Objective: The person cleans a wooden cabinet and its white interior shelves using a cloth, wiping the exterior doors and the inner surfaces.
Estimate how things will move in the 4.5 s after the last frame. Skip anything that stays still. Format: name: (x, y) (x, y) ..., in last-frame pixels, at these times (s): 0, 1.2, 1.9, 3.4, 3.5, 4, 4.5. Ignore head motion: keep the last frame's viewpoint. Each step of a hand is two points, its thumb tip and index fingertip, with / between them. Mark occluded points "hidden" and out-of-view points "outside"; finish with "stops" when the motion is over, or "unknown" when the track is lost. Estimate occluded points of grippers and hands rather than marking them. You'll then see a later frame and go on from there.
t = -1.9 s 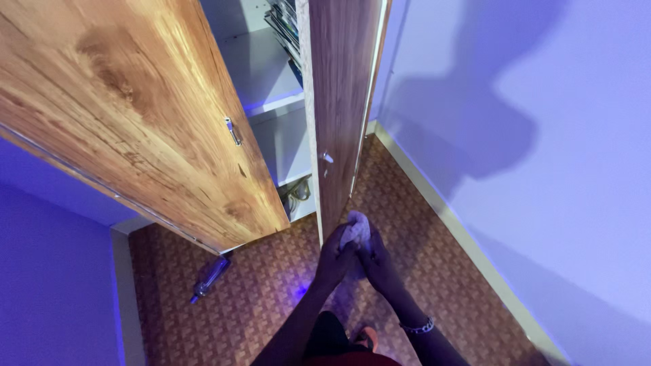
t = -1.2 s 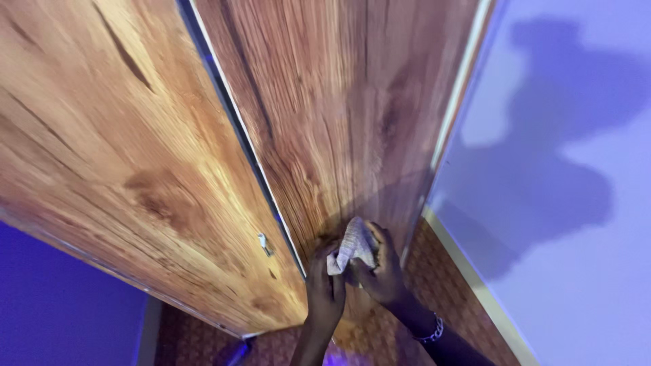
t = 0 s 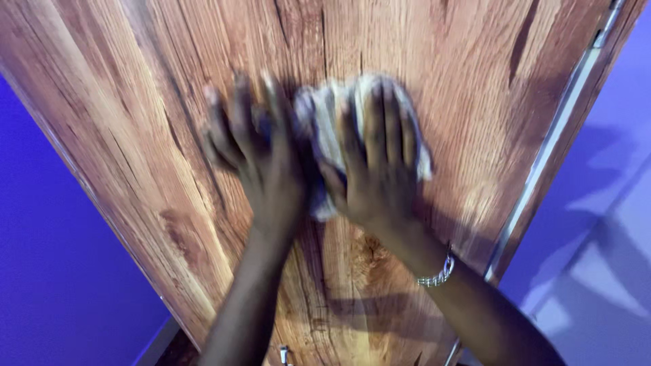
light checked cleaning cloth: (341, 127) outside (307, 50) (231, 92) (228, 83) (293, 252) (388, 279)
wood-grain cabinet door with white inner face: (376, 193) (385, 264) stops
left hand: (298, 125)/(275, 85) (234, 25)/outside (311, 92)/(283, 34) (233, 124)/(201, 76) (229, 114)/(198, 65) (291, 278)/(273, 247) (376, 315)/(371, 279)
right hand: (324, 164)/(347, 110) (247, 31)/outside (314, 84)/(313, 28) (235, 122)/(230, 71) (232, 112)/(230, 58) (294, 273)/(301, 245) (386, 309)/(410, 279)

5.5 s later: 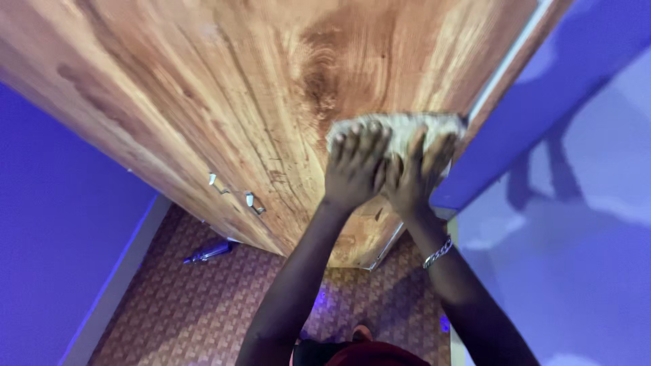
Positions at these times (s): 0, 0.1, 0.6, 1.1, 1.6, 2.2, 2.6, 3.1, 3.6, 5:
light checked cleaning cloth: (398, 135) (378, 115) (339, 170) (392, 190) (335, 136) (317, 195) (347, 182) (414, 167) (396, 176) (268, 161)
left hand: (386, 160)/(384, 130) (369, 146)/(356, 111) (353, 189)/(319, 164) (391, 214)/(388, 189) (336, 163)/(308, 132) (327, 218)/(300, 190) (350, 213)/(337, 182) (398, 199)/(401, 166) (383, 205)/(386, 178) (277, 184)/(251, 159)
right hand: (392, 156)/(423, 131) (378, 139)/(403, 108) (352, 190)/(348, 168) (394, 208)/(404, 190) (344, 167)/(353, 137) (327, 215)/(330, 192) (354, 204)/(366, 179) (408, 182)/(442, 162) (393, 190)/(420, 172) (277, 174)/(275, 155)

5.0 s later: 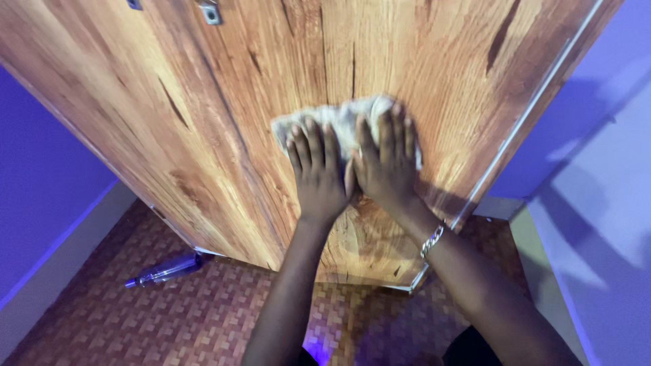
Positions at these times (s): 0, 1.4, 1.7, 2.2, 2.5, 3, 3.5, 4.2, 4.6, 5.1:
light checked cleaning cloth: (346, 129) (435, 102) (422, 172) (309, 141) (293, 215) (385, 193) (329, 204) (344, 251) (388, 198) (389, 152)
left hand: (354, 162)/(324, 126) (431, 144)/(429, 103) (422, 196)/(428, 165) (318, 176)/(283, 142) (310, 233)/(275, 218) (383, 215)/(381, 191) (331, 230)/(313, 205) (353, 275)/(335, 251) (381, 227)/(383, 199) (381, 187)/(381, 154)
right hand: (351, 151)/(362, 117) (441, 134)/(466, 102) (426, 191)/(448, 169) (320, 166)/(325, 135) (306, 233)/(297, 213) (392, 215)/(412, 194) (336, 226)/(347, 203) (353, 270)/(356, 248) (391, 219)/(418, 199) (386, 181)/(424, 153)

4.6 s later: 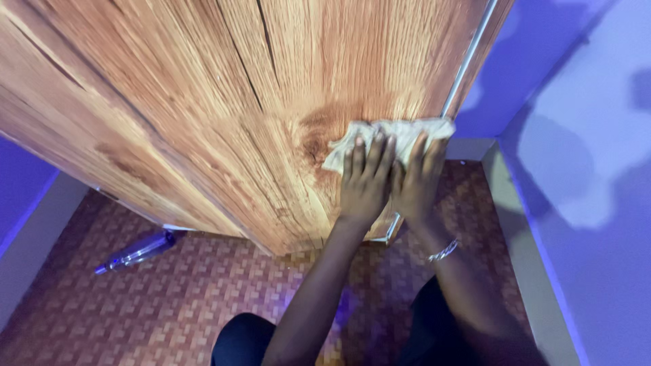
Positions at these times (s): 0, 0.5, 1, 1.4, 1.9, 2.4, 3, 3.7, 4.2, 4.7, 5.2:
light checked cleaning cloth: (392, 140) (392, 85) (329, 129) (364, 39) outside outside outside outside outside (425, 102) (582, 191)
wood-grain cabinet door with white inner face: (295, 71) (295, 71) (295, 71) (295, 71) (295, 71) (295, 71) (295, 71) (295, 71) (295, 71) (504, 40) (631, 37)
left hand: (386, 173)/(387, 142) (385, 129)/(382, 89) (346, 164)/(316, 129) (384, 86)/(342, 35) (581, 17)/outside outside outside outside outside (424, 142)/(403, 94) (575, 239)/(576, 189)
right hand: (397, 163)/(426, 137) (390, 121)/(435, 81) (341, 157)/(358, 116) (378, 80)/(412, 11) outside outside outside (633, 4)/outside outside (428, 164)/(450, 113) (577, 241)/(623, 186)

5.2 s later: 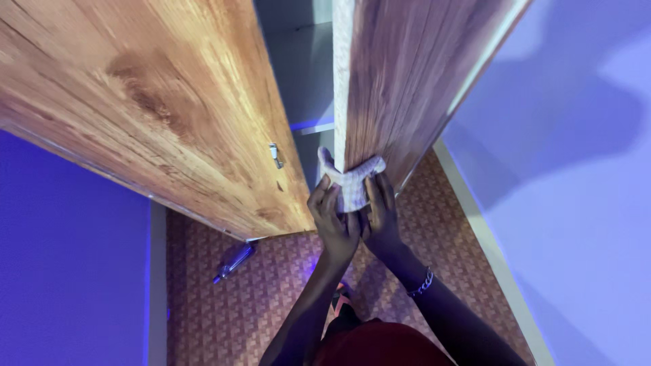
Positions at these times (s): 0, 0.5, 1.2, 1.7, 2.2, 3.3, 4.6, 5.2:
light checked cleaning cloth: (350, 183) (501, 246) (650, 193) outside outside outside outside (605, 23)
wood-grain cabinet door with white inner face: (412, 76) (512, 122) (586, 111) (609, 95) (570, 69) (539, 33) outside (437, 23)
left hand: (349, 206)/(334, 185) (484, 264)/(489, 235) (601, 205)/(637, 181) (620, 135)/(644, 103) (647, 125)/outside (646, 5)/outside outside (584, 53)/(600, 23)
right hand: (359, 206)/(371, 177) (484, 263)/(528, 246) (640, 221)/outside (614, 145)/outside (642, 130)/outside (638, 3)/outside outside (573, 55)/(611, 27)

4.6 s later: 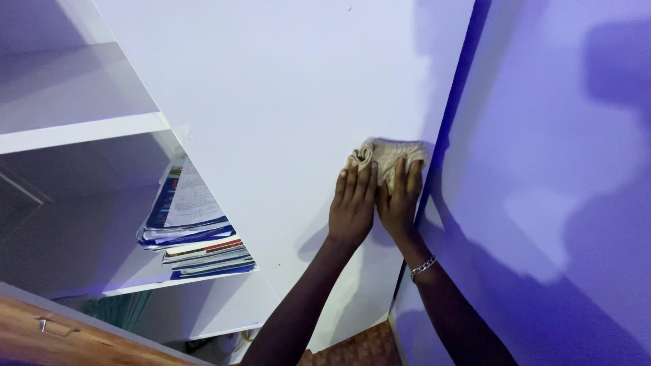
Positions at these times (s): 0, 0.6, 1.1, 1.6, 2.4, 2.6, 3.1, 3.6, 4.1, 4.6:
light checked cleaning cloth: (388, 161) (358, 199) (293, 224) (379, 165) (234, 233) (249, 272) (240, 217) (239, 236) (167, 129) (249, 254)
wood-grain cabinet door with white inner face: (315, 142) (305, 170) (312, 176) (300, 175) (293, 190) (300, 190) (278, 189) (259, 185) (185, 206) (297, 216)
left hand: (371, 190)/(373, 159) (341, 232)/(340, 205) (297, 249)/(274, 232) (361, 206)/(361, 178) (238, 261)/(201, 253) (249, 295)/(219, 283) (236, 255)/(198, 235) (217, 279)/(202, 245) (180, 203)/(149, 156) (247, 295)/(240, 265)
right hand: (383, 176)/(404, 150) (347, 226)/(371, 200) (298, 241)/(300, 220) (376, 190)/(395, 166) (245, 257)/(247, 237) (249, 299)/(246, 279) (248, 245)/(253, 220) (242, 263)/(256, 235) (168, 168)/(164, 127) (243, 284)/(244, 258)

